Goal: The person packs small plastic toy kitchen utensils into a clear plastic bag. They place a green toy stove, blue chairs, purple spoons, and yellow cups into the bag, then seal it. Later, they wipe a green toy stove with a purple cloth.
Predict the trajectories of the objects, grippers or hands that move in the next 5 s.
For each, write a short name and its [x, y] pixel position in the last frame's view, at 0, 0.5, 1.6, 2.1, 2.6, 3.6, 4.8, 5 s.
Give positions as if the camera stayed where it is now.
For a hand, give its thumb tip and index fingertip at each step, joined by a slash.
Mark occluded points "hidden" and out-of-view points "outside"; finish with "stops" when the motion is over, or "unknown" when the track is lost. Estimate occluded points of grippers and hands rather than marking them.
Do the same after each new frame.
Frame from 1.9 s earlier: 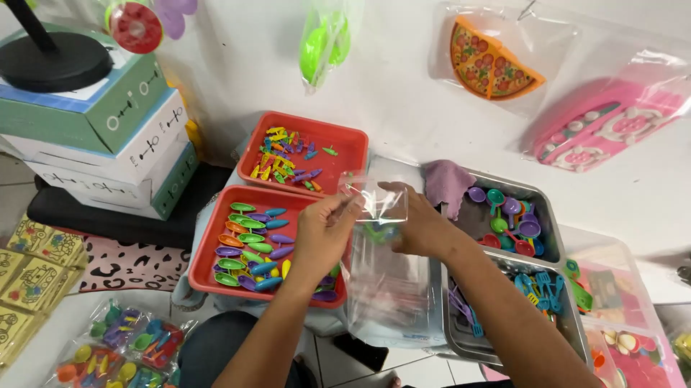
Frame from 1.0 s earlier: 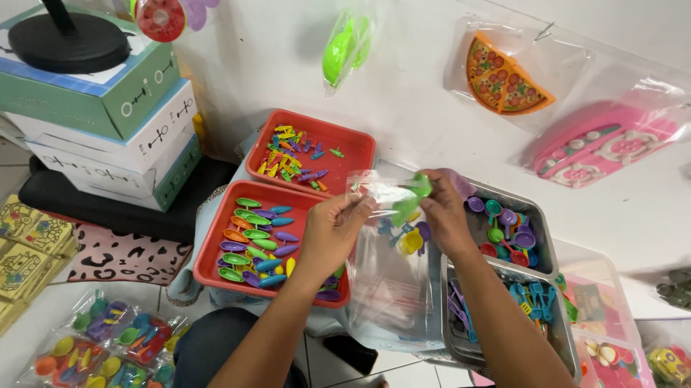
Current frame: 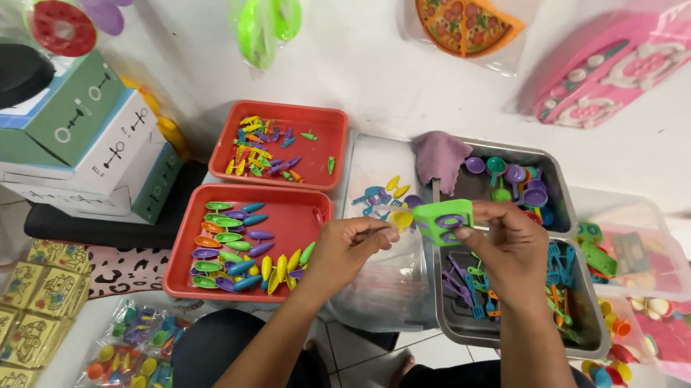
clear plastic bag: [391, 237] [404, 248] [397, 252] [399, 252] [406, 254] [415, 248] [418, 236] [423, 228]
green toy stove with purple burners: [444, 221] [434, 219] [427, 231] [422, 240] [413, 246] [417, 264] [410, 255] [409, 253]
left hand: [392, 237]/[397, 230] [409, 248]/[413, 240] [406, 249]/[410, 242] [406, 253]/[410, 242] [404, 254]/[404, 251] [406, 257]/[412, 253] [404, 261]/[409, 241] [401, 260]/[406, 237]
right hand: [453, 234]/[469, 209] [446, 225]/[456, 205] [436, 227]/[441, 205] [431, 233]/[432, 212] [425, 242]/[420, 232] [415, 260]/[397, 243] [439, 248]/[438, 235] [444, 234]/[442, 219]

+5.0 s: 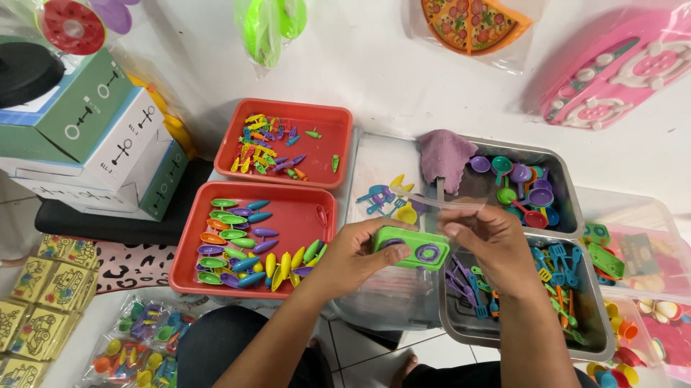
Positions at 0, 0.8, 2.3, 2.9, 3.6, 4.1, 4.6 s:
clear plastic bag: [426, 224] [442, 216] [468, 212] [467, 199] [410, 162] [405, 199] [385, 198]
green toy stove with purple burners: [411, 249] [416, 255] [411, 258] [406, 270] [403, 251] [410, 268] [413, 253]
left hand: [403, 256]/[408, 233] [407, 269]/[406, 255] [408, 283]/[415, 248] [404, 264]/[414, 255] [391, 230]/[408, 227] [394, 235]/[400, 229] [390, 238]/[385, 205]
right hand: [447, 230]/[446, 215] [448, 243]/[451, 228] [435, 253]/[442, 248] [436, 236]/[445, 229] [418, 252]/[414, 227] [428, 250]/[420, 244] [421, 251]/[421, 233]

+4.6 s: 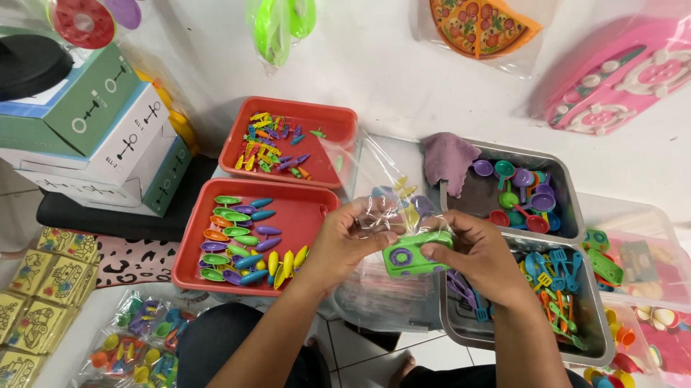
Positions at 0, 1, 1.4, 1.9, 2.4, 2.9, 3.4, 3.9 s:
clear plastic bag: [391, 199] [379, 199] [380, 222] [368, 239] [362, 242] [365, 224] [393, 238] [396, 263]
green toy stove with purple burners: [417, 254] [393, 284] [380, 303] [364, 289] [360, 291] [356, 289] [373, 287] [376, 292]
blue toy cutlery set: [387, 199] [387, 199] [387, 199] [401, 197] [415, 194] [428, 192] [416, 262] [457, 219]
left hand: [395, 239]/[390, 206] [364, 202]/[374, 194] [382, 222]/[393, 215] [376, 212]/[385, 205] [374, 210]/[381, 200] [365, 214]/[374, 174] [400, 250]/[411, 220] [410, 254]/[419, 236]
right hand: [425, 252]/[425, 236] [408, 280]/[396, 280] [416, 269]/[403, 279] [398, 227]/[403, 211] [377, 225]/[386, 196] [461, 178]/[456, 173] [450, 241]/[439, 236] [513, 228]/[519, 202]

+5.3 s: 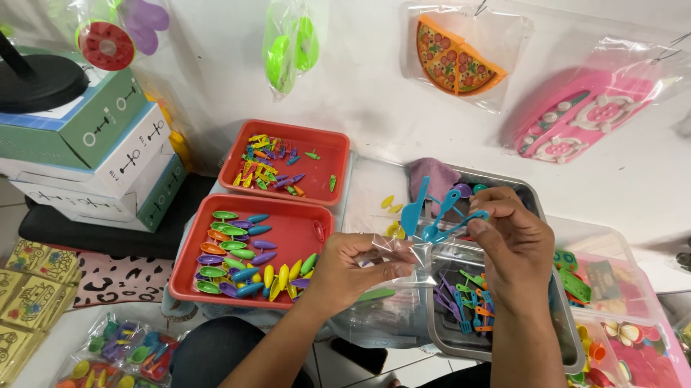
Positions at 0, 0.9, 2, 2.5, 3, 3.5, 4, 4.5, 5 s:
clear plastic bag: [394, 267] [398, 250] [409, 261] [426, 238] [448, 230] [442, 211] [437, 197] stops
green toy stove with purple burners: [375, 294] [373, 295] hidden [389, 289] [388, 279] [393, 287] stops
blue toy cutlery set: [434, 217] [406, 234] [399, 252] [410, 242] [425, 232] [410, 240] [414, 226] [412, 238] [408, 245]
left hand: [412, 272]/[412, 250] [403, 258]/[404, 244] [407, 261]/[408, 256] [413, 265]/[404, 269] [405, 277]/[409, 265] [410, 271]/[412, 265] [405, 278]/[411, 268] stops
right hand: [472, 219]/[475, 217] [439, 236]/[440, 231] [410, 269]/[411, 236] [432, 240]/[452, 197] [446, 234]/[450, 225] [434, 242]/[431, 221] [440, 230]/[435, 212] [461, 208]/[447, 204] [421, 243]/[419, 231]

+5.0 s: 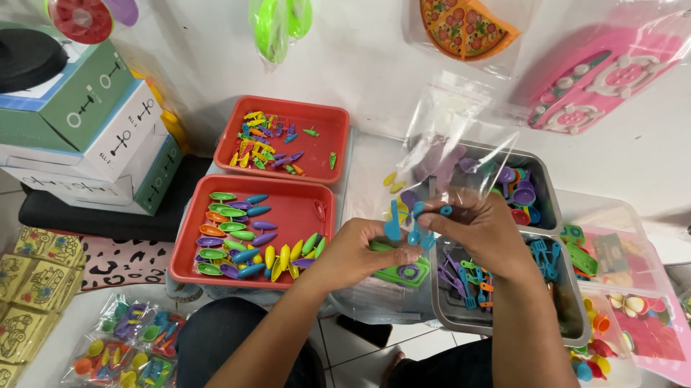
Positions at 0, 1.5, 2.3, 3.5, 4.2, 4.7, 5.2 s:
clear plastic bag: [445, 172] [430, 216] [431, 222] [433, 214] [435, 196] [437, 193] [423, 187]
green toy stove with purple burners: [399, 266] [406, 265] [410, 260] [406, 245] [400, 236] [399, 235] [405, 233]
blue toy cutlery set: [412, 225] [413, 227] [412, 226] [412, 220] [405, 213] stops
left hand: [412, 262]/[416, 249] [410, 284]/[419, 251] [401, 281]/[413, 242] [397, 267]/[406, 237] [396, 255]/[403, 225] [402, 250]/[410, 215] [398, 255]/[404, 217]
right hand: [426, 223]/[423, 210] [431, 222]/[435, 208] [427, 220]/[426, 210] [427, 223]/[431, 216] [444, 209]/[439, 200] [443, 202]/[438, 198] [443, 190]/[439, 187]

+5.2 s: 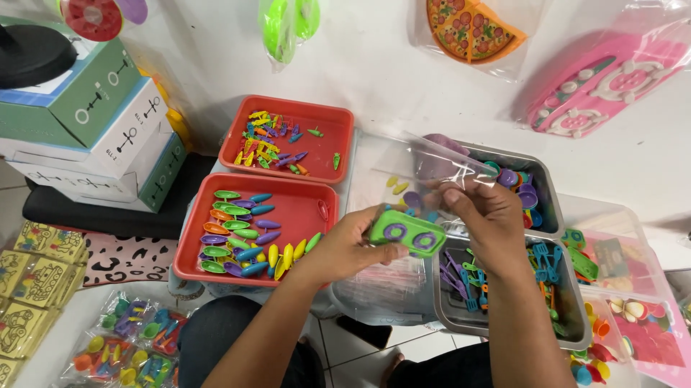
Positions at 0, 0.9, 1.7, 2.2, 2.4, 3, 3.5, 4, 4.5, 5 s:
clear plastic bag: [426, 189] [376, 220] [372, 221] [413, 203] [428, 197] [430, 208] [433, 214] [435, 221] [431, 200] [444, 200]
green toy stove with purple burners: [408, 234] [367, 271] [358, 273] [390, 259] [402, 248] [409, 252] [414, 257] [417, 260] [405, 245] [409, 251]
blue toy cutlery set: [410, 213] [367, 257] [359, 258] hidden hidden hidden hidden hidden hidden hidden
small purple toy vegetable pair: hidden [370, 234] [436, 232] [514, 229] [538, 184] [530, 219] [510, 199] [477, 195] [450, 186] [440, 199]
left hand: [401, 256]/[408, 218] [382, 199]/[387, 196] [384, 201]/[388, 195] [415, 213]/[425, 206] [429, 202]/[435, 192] [444, 214]/[441, 207] [447, 231]/[446, 214] [447, 232]/[438, 226] [435, 209]/[426, 172] [432, 229]/[429, 230]
right hand: [447, 192]/[442, 189] [415, 225]/[402, 213] [404, 217]/[401, 195] [513, 225]/[507, 204] [531, 186]/[531, 165] [500, 216]/[503, 202] [484, 198]/[482, 187] [454, 219]/[444, 203] [431, 205]/[435, 196] [436, 217]/[434, 180]

